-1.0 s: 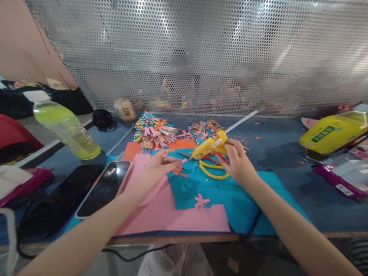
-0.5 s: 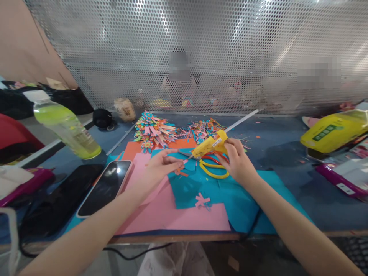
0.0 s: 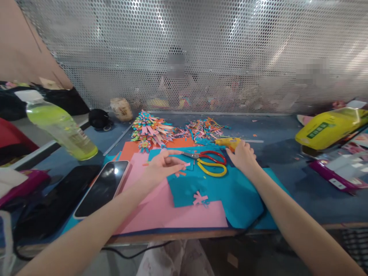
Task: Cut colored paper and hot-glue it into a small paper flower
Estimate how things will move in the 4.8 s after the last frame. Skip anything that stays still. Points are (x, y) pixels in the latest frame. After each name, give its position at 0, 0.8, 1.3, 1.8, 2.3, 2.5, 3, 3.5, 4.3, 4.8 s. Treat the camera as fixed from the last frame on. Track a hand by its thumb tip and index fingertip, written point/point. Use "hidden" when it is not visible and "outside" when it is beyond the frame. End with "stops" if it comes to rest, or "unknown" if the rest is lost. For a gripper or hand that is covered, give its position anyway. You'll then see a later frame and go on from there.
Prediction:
small pink paper flower: (200, 199) (200, 199) (200, 199) (205, 201) (207, 202) (206, 188) (204, 160) (203, 155) (208, 160) (202, 166)
left hand: (186, 166)/(182, 154) (186, 164)/(181, 156) (186, 164)/(181, 157) (185, 164)/(182, 157) (186, 165)/(182, 158) (186, 165)/(182, 158) (186, 169)/(186, 163) (188, 170)/(187, 164) (190, 169)/(191, 166) (190, 168)/(188, 161)
right hand: (228, 148)/(237, 145) (202, 197)/(194, 197) (211, 197)/(195, 195) (209, 200)/(196, 201) (211, 202)/(199, 199) (209, 190)/(204, 190) (209, 161)/(209, 158) (212, 153)/(210, 152) (208, 160)/(208, 156) (203, 169)/(204, 161)

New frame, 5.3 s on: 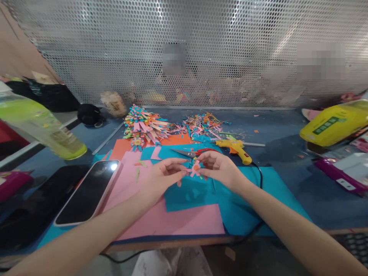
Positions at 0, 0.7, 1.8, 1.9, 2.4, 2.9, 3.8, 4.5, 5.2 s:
small pink paper flower: (195, 169) (196, 170) (196, 171) (196, 171) (196, 171) (197, 170) (197, 164) (198, 169) (194, 180)
left hand: (188, 172)/(186, 162) (189, 173)/(189, 163) (191, 172)/(189, 161) (191, 172)/(190, 160) (189, 173)/(190, 161) (183, 164)/(187, 157) (184, 168)/(184, 164) (191, 175)/(190, 169) (194, 177)/(195, 171)
right hand: (198, 171)/(199, 161) (198, 173)/(199, 163) (198, 174)/(199, 165) (198, 174)/(199, 165) (198, 175)/(199, 164) (199, 174)/(200, 164) (203, 164)/(205, 161) (200, 165)/(201, 165) (199, 179)/(195, 179)

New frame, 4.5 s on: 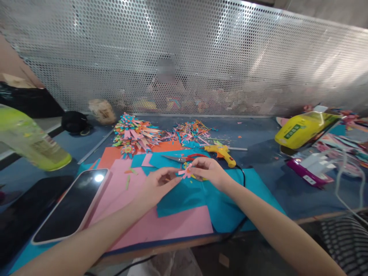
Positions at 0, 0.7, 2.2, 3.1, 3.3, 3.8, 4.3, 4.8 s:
yellow hot glue gun: (222, 150) (222, 150) (222, 150) (222, 150) (219, 150) (220, 135) (196, 143) (194, 146)
small pink paper flower: (187, 172) (183, 183) (180, 185) (179, 185) (178, 180) (173, 170) (169, 165) (168, 165)
left hand: (181, 178)/(180, 174) (183, 180)/(184, 174) (183, 186)/(183, 173) (178, 177)/(177, 184) (175, 174)/(176, 179) (170, 169)/(170, 174) (165, 164)/(164, 171) (164, 164)/(163, 170)
right hand: (188, 169)/(190, 169) (188, 182)/(184, 182) (184, 184)/(187, 182) (197, 160)/(201, 164) (212, 150)/(227, 148) (218, 144)/(225, 143) (205, 157)/(207, 141) (206, 157)/(204, 144)

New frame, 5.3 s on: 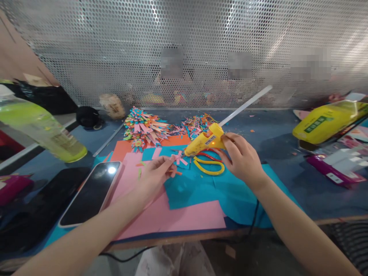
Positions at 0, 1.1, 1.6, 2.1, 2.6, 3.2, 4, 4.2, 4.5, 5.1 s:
yellow hot glue gun: (209, 139) (228, 130) (232, 143) stops
small pink paper flower: (179, 159) (176, 155) (192, 173) (194, 164) (193, 165) (191, 169) (191, 176) stops
left hand: (175, 157)/(174, 163) (173, 156)/(172, 162) (190, 168)/(187, 178) (180, 160)/(185, 170) (183, 193)/(191, 175) (182, 185)/(188, 170) (185, 182)/(192, 178) (184, 182)/(190, 178) (184, 179)/(187, 173) (183, 178)/(187, 173)
right hand: (219, 150)/(219, 138) (227, 141)/(233, 136) (200, 164)/(193, 151) (201, 164)/(199, 164) (198, 166)/(198, 169) (198, 168)/(197, 170) (200, 177)/(195, 174) stops

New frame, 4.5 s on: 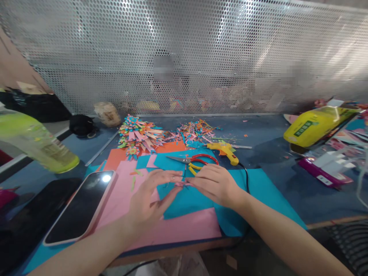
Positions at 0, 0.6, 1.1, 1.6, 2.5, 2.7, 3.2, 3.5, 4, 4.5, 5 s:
left hand: (178, 187)/(180, 181) (176, 186)/(180, 180) (176, 186)/(180, 182) (176, 185)/(180, 180) (177, 178)/(177, 169) (176, 179)/(179, 169) (176, 178)/(181, 174) (172, 173)/(173, 168) (177, 175)/(173, 161) (179, 176)/(176, 162) (179, 176)/(176, 163)

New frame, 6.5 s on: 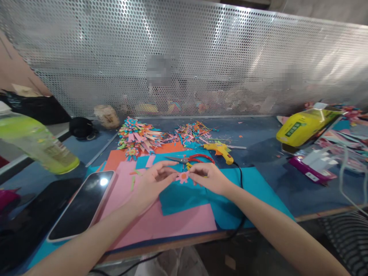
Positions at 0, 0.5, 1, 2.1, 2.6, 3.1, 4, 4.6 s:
left hand: (179, 174)/(177, 165) (179, 173)/(177, 166) (178, 172)/(177, 166) (170, 165)/(170, 165) (181, 179)/(173, 183) (181, 180)/(175, 182) (181, 180)/(176, 182) (176, 174)/(170, 186)
right hand: (188, 174)/(190, 180) (188, 175)/(192, 183) (189, 176)/(192, 183) (193, 176)/(188, 172) (192, 186)/(185, 179) (191, 187)/(186, 179) (191, 189)/(184, 181) (192, 183)/(187, 178)

